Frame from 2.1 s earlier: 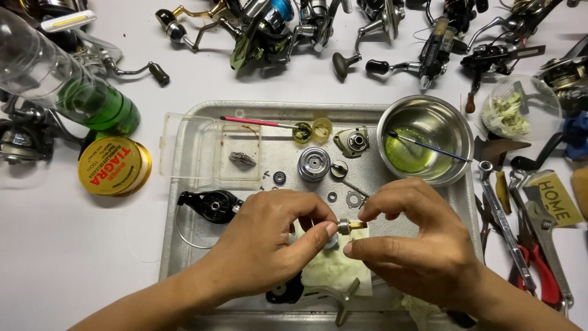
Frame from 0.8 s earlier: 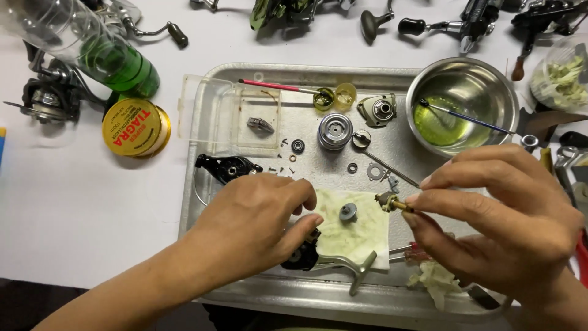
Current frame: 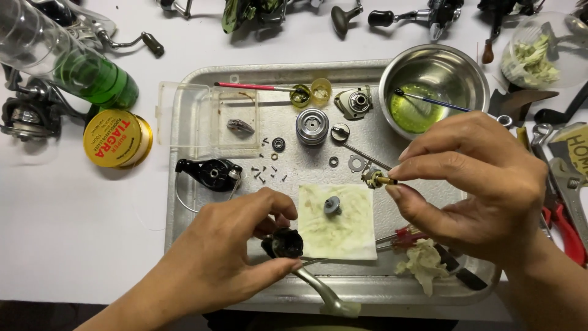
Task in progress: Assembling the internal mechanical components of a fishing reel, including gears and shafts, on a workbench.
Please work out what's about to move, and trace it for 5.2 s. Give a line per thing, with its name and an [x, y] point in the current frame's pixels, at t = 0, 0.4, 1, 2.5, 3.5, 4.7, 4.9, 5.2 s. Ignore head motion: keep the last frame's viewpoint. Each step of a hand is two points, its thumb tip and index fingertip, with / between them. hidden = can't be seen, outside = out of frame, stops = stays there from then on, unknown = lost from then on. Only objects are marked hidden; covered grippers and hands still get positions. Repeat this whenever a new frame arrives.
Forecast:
brass pinion gear shaft assembly: [379, 178] [386, 172] [369, 170] [335, 240] [311, 230] [335, 207] [338, 207] [348, 194]
black reel body with metal foot: [288, 246] [318, 221] [306, 210] [305, 225] [304, 219] [309, 222] [309, 223] [304, 220]
left hand: [299, 263]/[288, 224] [327, 239]/[322, 206] [324, 235]/[316, 197] [320, 254]/[306, 210] [314, 240]/[303, 205] [324, 253]/[316, 204] [323, 253]/[315, 205] [322, 242]/[315, 208]
right hand: [388, 180]/[395, 175] [395, 174]/[409, 166] [378, 173]/[391, 165] [343, 244]/[355, 234] [317, 239]/[323, 231] [335, 208]/[347, 202] [340, 209]/[352, 203] [351, 192]/[361, 191]

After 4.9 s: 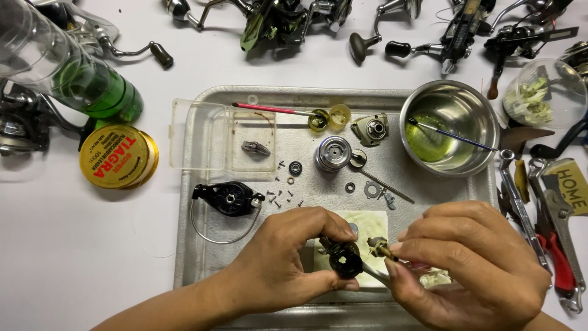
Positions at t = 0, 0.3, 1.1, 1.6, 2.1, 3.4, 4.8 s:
brass pinion gear shaft assembly: [381, 248] [391, 236] [387, 238] [387, 239] [385, 240] [362, 274] [375, 260]
left hand: [356, 290]/[347, 240] [361, 282]/[355, 248] [361, 274]/[373, 241] [360, 274]/[372, 240] [354, 271]/[371, 238] [357, 292]/[352, 246] [358, 282]/[371, 241]
right hand: [384, 251]/[395, 245] [396, 235]/[405, 233] [388, 236]/[398, 237] [390, 240]/[397, 238] [388, 241]/[396, 241] [363, 283]/[372, 283] [380, 267]/[388, 261]

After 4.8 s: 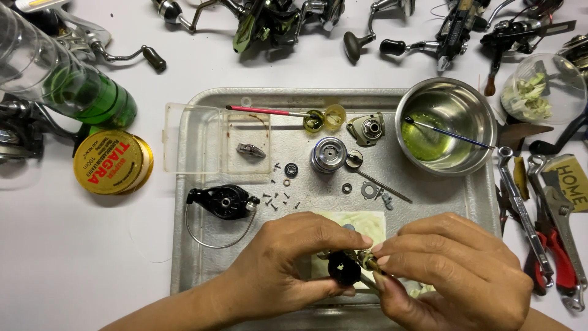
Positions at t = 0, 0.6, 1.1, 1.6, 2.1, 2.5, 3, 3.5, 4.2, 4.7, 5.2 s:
brass pinion gear shaft assembly: [369, 262] [370, 259] [370, 254] [371, 251] [371, 246] [370, 243] [370, 240] stops
left hand: [354, 284]/[366, 243] [353, 282]/[362, 245] [357, 290]/[362, 245] [357, 290]/[361, 244] [354, 287]/[358, 240] [355, 289]/[359, 239] [355, 292]/[357, 234] [356, 286]/[361, 246] stops
right hand: [375, 270]/[383, 263] [371, 262]/[380, 256] [374, 257]/[382, 251] [372, 256]/[378, 249] [377, 253]/[381, 244] [376, 252]/[380, 242] [378, 248]/[382, 237] [378, 242]/[384, 229] [376, 250]/[384, 233] stops

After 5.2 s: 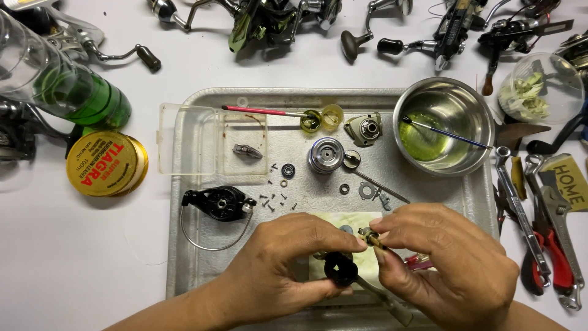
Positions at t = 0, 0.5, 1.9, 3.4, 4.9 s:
brass pinion gear shaft assembly: [371, 237] [373, 236] [348, 274] stops
left hand: [350, 284]/[360, 248] [352, 290]/[350, 242] [348, 288]/[341, 242] [356, 289]/[350, 255] [354, 291]/[362, 251]
right hand: [377, 255]/[381, 238] [379, 253]/[384, 235] [353, 283]/[361, 278] [350, 286]/[358, 272] [350, 283]/[359, 269]

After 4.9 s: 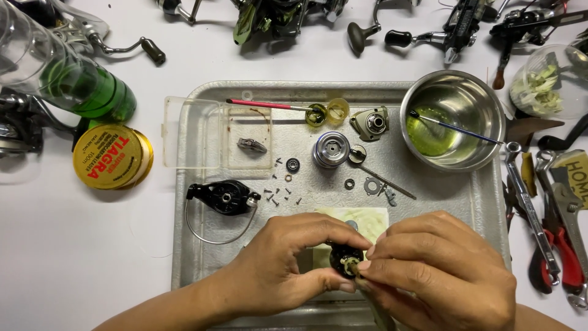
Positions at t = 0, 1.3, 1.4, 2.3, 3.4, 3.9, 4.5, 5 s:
brass pinion gear shaft assembly: [351, 266] [346, 256] [347, 261] [395, 267] [355, 271] [355, 274] [356, 281] [354, 284]
left hand: [358, 287]/[366, 247] [343, 274]/[346, 237] [344, 277]/[346, 241] [349, 284]/[349, 246] [348, 284]/[350, 246] [349, 283]/[350, 246] [349, 289]/[349, 249] [350, 294]/[354, 252]
right hand: [354, 279]/[363, 265] [380, 257]/[376, 238] [373, 272]/[374, 251] [414, 286]/[417, 265] [365, 289]/[367, 271] [363, 283]/[366, 273] [363, 291]/[370, 280] [362, 292]/[369, 282]

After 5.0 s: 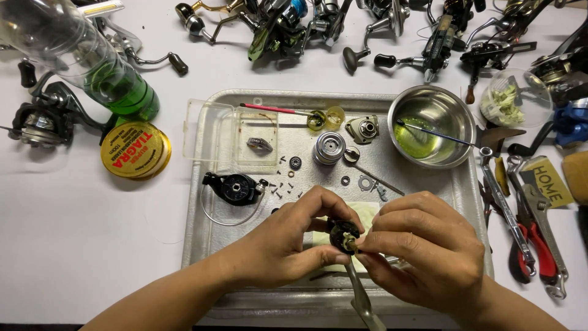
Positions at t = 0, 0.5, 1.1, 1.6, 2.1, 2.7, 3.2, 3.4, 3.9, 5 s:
brass pinion gear shaft assembly: [350, 243] [349, 242] [349, 239] [351, 238] [352, 239] [370, 237] [361, 245] [361, 249] [360, 248] [360, 224]
black reel body with metal foot: [344, 236] [344, 236] [342, 235] [341, 236] [338, 237] [319, 222] [313, 229] [314, 229] [315, 234] [315, 224]
left hand: [347, 258]/[350, 222] [346, 257]/[351, 224] [346, 258]/[351, 222] [345, 254]/[352, 223] [344, 253]/[354, 227] [334, 230]/[347, 221] [343, 237]/[352, 231] [343, 236]/[355, 231] [347, 245]/[361, 235] [346, 233]/[348, 227]
right hand: [357, 249]/[362, 241] [356, 248]/[361, 241] [356, 246]/[363, 237] [355, 242]/[362, 235] [358, 243]/[365, 236] [382, 239]/[381, 230] [373, 246]/[371, 239] [372, 248]/[369, 243] [371, 245]/[365, 241] [361, 247]/[357, 214]

